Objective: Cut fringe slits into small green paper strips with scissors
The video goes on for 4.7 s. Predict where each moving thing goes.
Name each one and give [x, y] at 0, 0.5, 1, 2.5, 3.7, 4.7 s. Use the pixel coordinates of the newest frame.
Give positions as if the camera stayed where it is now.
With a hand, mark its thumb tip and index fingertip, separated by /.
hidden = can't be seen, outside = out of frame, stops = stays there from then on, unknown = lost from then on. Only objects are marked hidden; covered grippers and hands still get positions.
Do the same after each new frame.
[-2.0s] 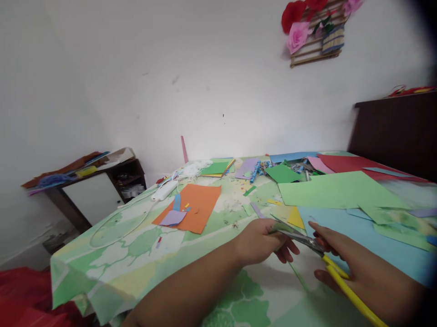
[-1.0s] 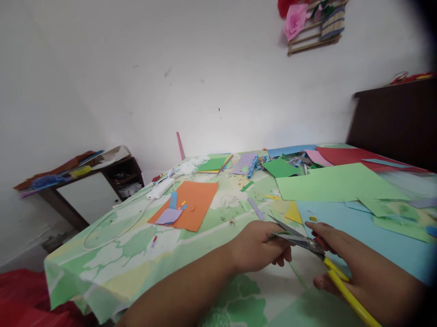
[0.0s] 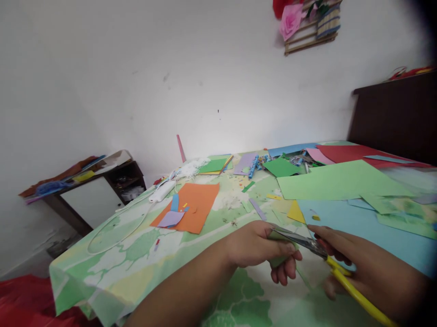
yellow-handled scissors: [325, 252] [326, 252] [322, 250] [329, 252] [333, 248] [337, 252]
small green paper strip: [277, 235] [278, 227] [276, 230] [276, 232] [276, 224] [278, 231]
left hand: [305, 254]/[298, 262] [285, 238]/[290, 255] [286, 236]/[292, 251] [291, 243]/[291, 260] [293, 232]/[288, 248] [299, 241]/[293, 255]

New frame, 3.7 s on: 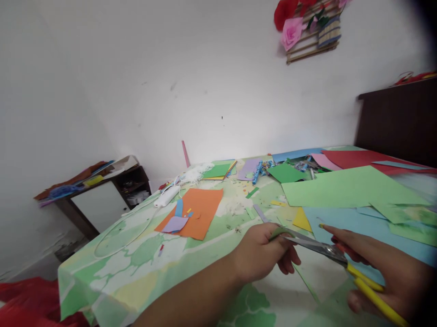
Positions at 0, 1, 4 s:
yellow-handled scissors: [341, 259] [346, 263] [349, 276]
small green paper strip: [280, 232] [282, 239] [293, 250]
left hand: [298, 241]/[293, 257] [304, 251]/[299, 265] [291, 267]/[300, 286]
right hand: [347, 283]/[328, 244] [349, 286]/[333, 253] [355, 305]/[326, 247]

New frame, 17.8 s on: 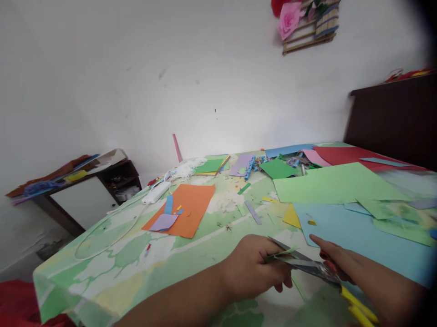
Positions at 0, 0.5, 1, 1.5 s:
right hand: [343, 309]/[315, 239] [333, 310]/[315, 243] [336, 309]/[313, 252] [325, 286]/[314, 239]

